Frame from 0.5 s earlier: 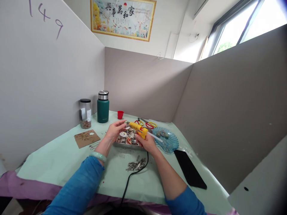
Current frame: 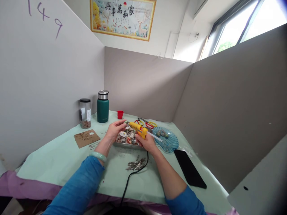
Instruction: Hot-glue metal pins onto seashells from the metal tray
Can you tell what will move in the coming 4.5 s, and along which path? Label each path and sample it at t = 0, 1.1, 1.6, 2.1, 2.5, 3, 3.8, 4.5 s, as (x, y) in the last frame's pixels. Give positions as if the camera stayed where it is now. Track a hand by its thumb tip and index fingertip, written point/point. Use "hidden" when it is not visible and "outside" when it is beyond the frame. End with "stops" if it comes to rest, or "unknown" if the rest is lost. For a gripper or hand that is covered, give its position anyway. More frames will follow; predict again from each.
yellow hot glue gun: (140, 130) (141, 141) stops
small metal pin: (127, 122) (124, 120) (124, 122) (124, 121) (126, 123) (132, 125) stops
left hand: (127, 124)/(126, 120) (124, 122)/(123, 119) (125, 122)/(123, 120) (124, 122)/(124, 120) (127, 124)/(126, 122) (132, 127)/(131, 125) stops
right hand: (135, 135)/(135, 135) (136, 132)/(137, 132) (133, 132)/(131, 132) (132, 134)/(131, 133) (135, 130)/(134, 130) stops

